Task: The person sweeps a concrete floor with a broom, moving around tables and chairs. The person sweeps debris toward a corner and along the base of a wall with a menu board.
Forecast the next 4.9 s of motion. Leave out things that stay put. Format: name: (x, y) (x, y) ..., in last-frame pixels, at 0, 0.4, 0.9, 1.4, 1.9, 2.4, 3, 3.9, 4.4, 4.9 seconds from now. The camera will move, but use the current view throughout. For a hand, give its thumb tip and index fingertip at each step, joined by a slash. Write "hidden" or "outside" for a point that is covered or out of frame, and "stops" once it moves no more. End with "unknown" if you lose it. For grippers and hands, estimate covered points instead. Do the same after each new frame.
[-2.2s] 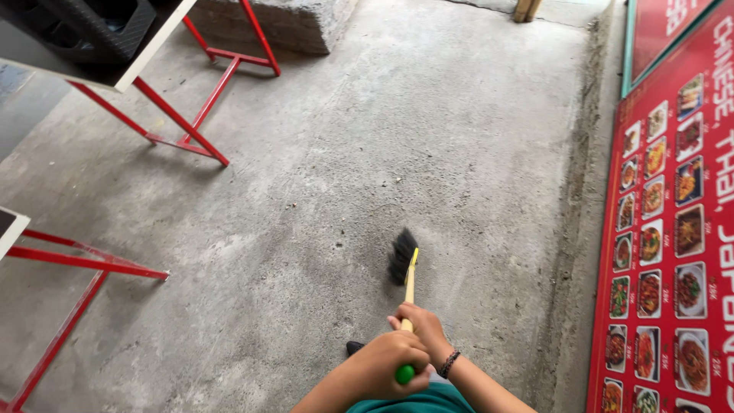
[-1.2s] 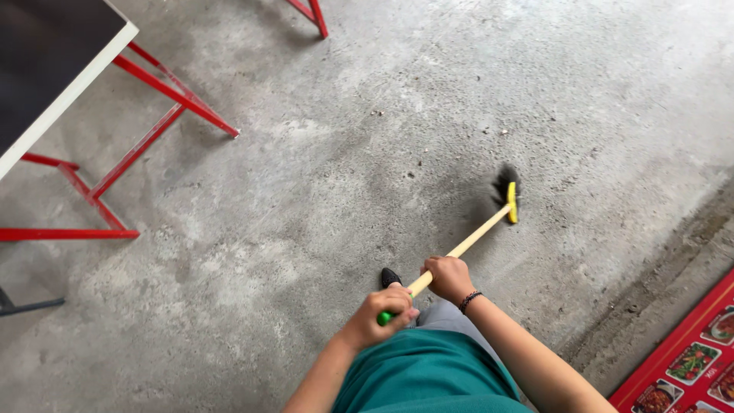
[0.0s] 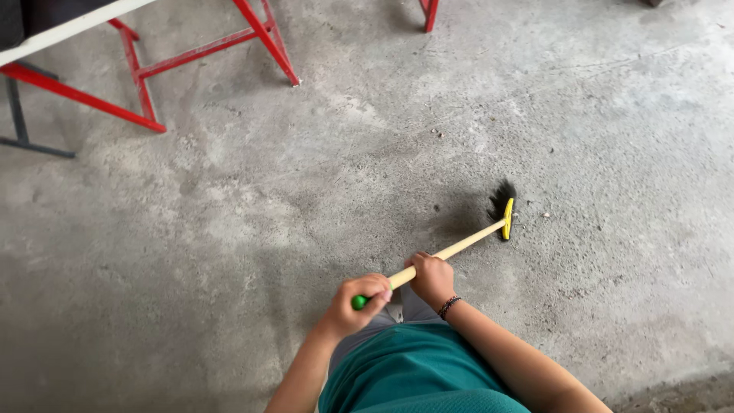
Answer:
wooden broom with black bristles and yellow head: (453, 250) (369, 236) (464, 229) (374, 209) (389, 154) (371, 104) (419, 90) (433, 55) outside outside
left hand: (391, 296)/(384, 301) (399, 306)/(376, 316) (450, 281)/(434, 290) (400, 295)/(374, 310) (382, 181)/(374, 191) (307, 123)/(296, 141) (399, 98)/(384, 110) (437, 52)/(421, 63) outside outside
right hand: (408, 267)/(408, 268) (354, 271)/(362, 267) (428, 249)/(438, 252) (360, 265)/(372, 255) (384, 196)/(384, 193) (348, 153)/(354, 151) (400, 134)/(403, 133) (411, 106)/(418, 108) (395, 60)/(394, 57) (319, 16)/(321, 18)

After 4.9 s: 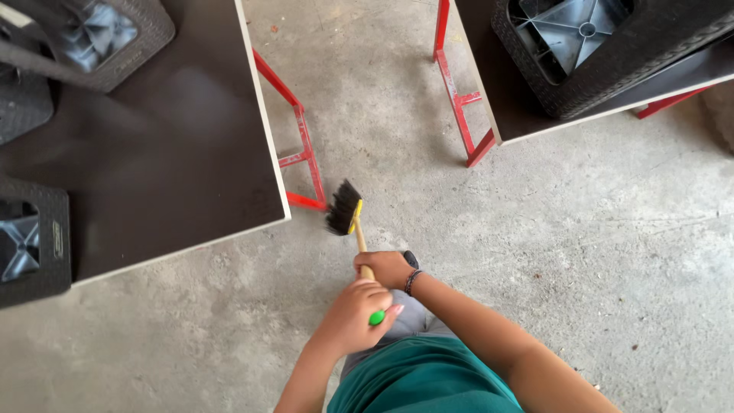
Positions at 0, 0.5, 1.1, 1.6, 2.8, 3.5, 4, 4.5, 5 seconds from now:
wooden broom with black bristles and yellow head: (362, 245) (494, 248) (466, 209) (627, 260) outside (624, 162) (729, 197) (660, 112) outside
left hand: (401, 309)/(377, 315) (420, 269)/(412, 276) (507, 279)/(485, 272) (581, 271)/(562, 271) (673, 290)/(648, 280) (689, 228)/(668, 220) (702, 182)/(676, 179) (730, 165)/(705, 158) outside
right hand: (358, 277)/(361, 273) (443, 258)/(455, 263) (433, 234)/(439, 240) (552, 261)/(557, 265) (628, 283)/(632, 291) (559, 193)/(567, 194) (630, 193)/(632, 204) (583, 150)/(592, 153) (680, 187)/(683, 193)

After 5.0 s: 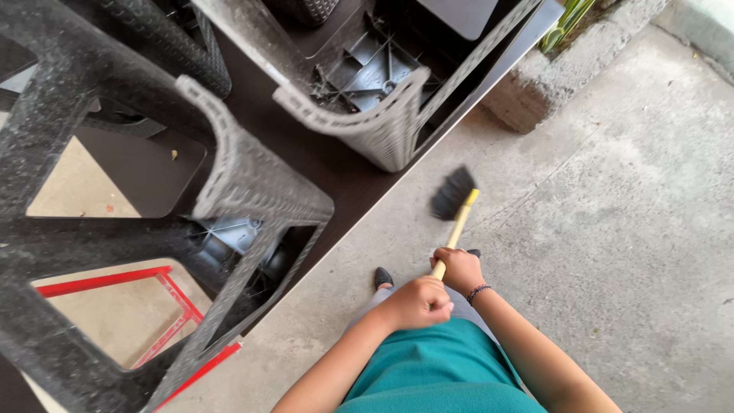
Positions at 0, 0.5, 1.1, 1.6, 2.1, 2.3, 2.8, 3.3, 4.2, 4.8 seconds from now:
wooden broom with black bristles and yellow head: (453, 241) (467, 203) (576, 217) (561, 226) (672, 288) (728, 301) (580, 349) (589, 322) (483, 389) outside
left hand: (449, 306)/(433, 309) (468, 268)/(441, 279) (545, 244)/(524, 248) (604, 290)/(578, 286) (619, 273)/(597, 258) (699, 264)/(677, 240) (641, 294)/(648, 267) (597, 280)/(604, 270) (534, 363)/(560, 355) (526, 395)/(541, 384)
right hand: (430, 260)/(437, 261) (427, 229)/(438, 232) (517, 226)/(524, 230) (498, 248)/(503, 250) (581, 268)/(585, 276) (623, 262)/(623, 274) (544, 288)/(533, 294) (562, 268)/(555, 273) (481, 335)/(471, 332) (560, 360)/(547, 360)

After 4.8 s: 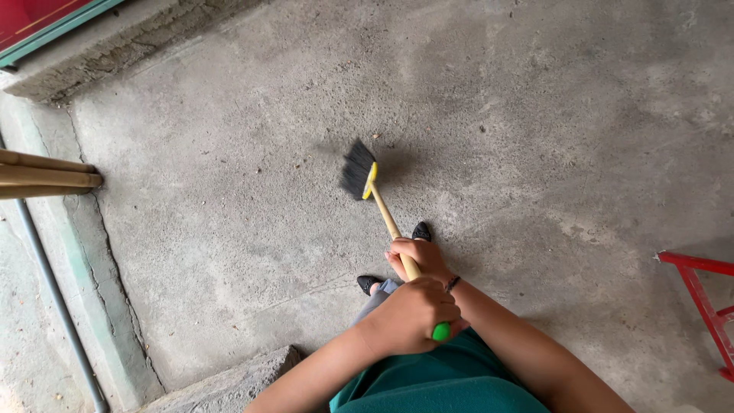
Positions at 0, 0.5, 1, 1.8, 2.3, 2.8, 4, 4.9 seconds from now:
wooden broom with black bristles and yellow head: (395, 232) (506, 220) (412, 179) (431, 118) (392, 62) (424, 73) outside outside
left hand: (462, 329)/(442, 326) (487, 276)/(470, 275) (489, 248)/(486, 249) (444, 146)/(439, 149) (435, 116)/(422, 114) (428, 106)/(422, 110) outside outside
right hand: (386, 255)/(397, 257) (465, 232)/(471, 240) (403, 203)/(412, 203) (410, 152)/(415, 156) (381, 104)/(389, 106) (404, 106)/(408, 112) (424, 36)/(430, 42) outside

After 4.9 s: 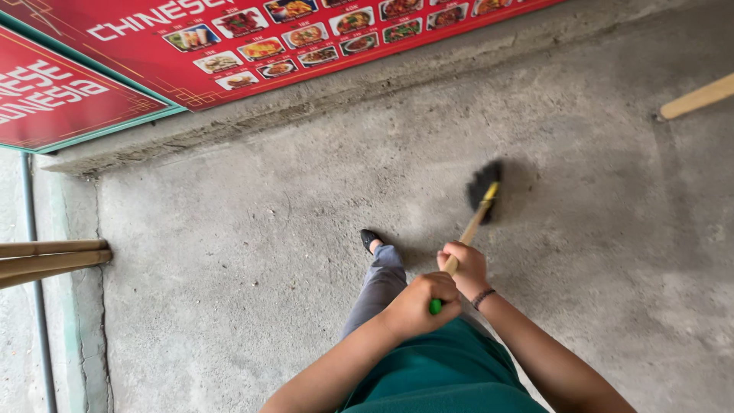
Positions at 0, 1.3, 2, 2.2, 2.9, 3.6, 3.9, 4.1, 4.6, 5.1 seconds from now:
wooden broom with black bristles and yellow head: (466, 237) (365, 102) (368, 58) (375, 65) (212, 149) (227, 193) (210, 204) (209, 221) (263, 229) (206, 202)
left hand: (458, 308)/(448, 309) (382, 123)/(377, 130) (400, 53)/(396, 64) (377, 81)/(366, 97) (267, 124)/(262, 139) (277, 169)/(274, 175) (233, 184)/(232, 194) (202, 201)/(207, 219) (250, 173)/(256, 186) (236, 211)/(250, 212)
right hand: (436, 252)/(446, 258) (364, 139)/(370, 145) (377, 101)/(393, 100) (380, 114)/(395, 112) (240, 172)/(249, 170) (248, 204)/(251, 197) (252, 224)/(256, 215) (273, 242)/(276, 234) (315, 213)/(313, 215) (279, 219)/(275, 213)

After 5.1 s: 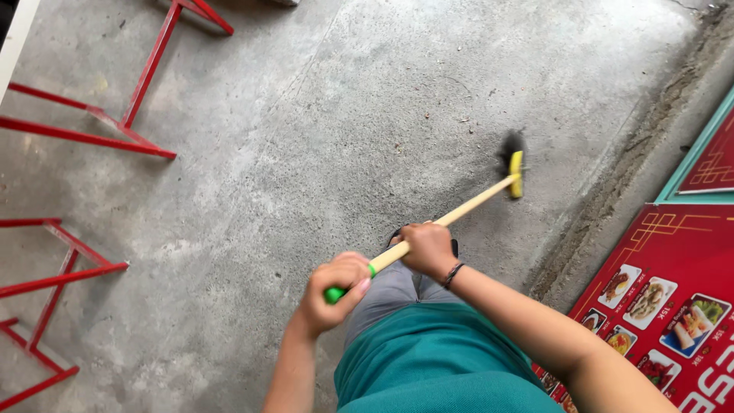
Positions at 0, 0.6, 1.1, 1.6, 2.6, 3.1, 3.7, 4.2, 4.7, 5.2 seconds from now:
wooden broom with black bristles and yellow head: (446, 219) (424, 227) (411, 195) (294, 183) (287, 119) (406, 83) (345, 71) (439, 48) outside outside
left hand: (368, 284)/(355, 295) (427, 305)/(416, 302) (326, 259)/(317, 280) (318, 220)/(304, 227) (298, 144)/(281, 153) (348, 107)/(350, 113) (359, 74)/(346, 86) (370, 64)/(368, 87) outside outside
right hand: (394, 245)/(403, 245) (409, 258)/(414, 254) (373, 225)/(382, 227) (314, 221)/(311, 213) (300, 166)/(303, 160) (388, 132)/(390, 131) (351, 126)/(353, 123) (406, 101)/(413, 101) (311, 63)/(324, 63) (316, 54)/(318, 52)

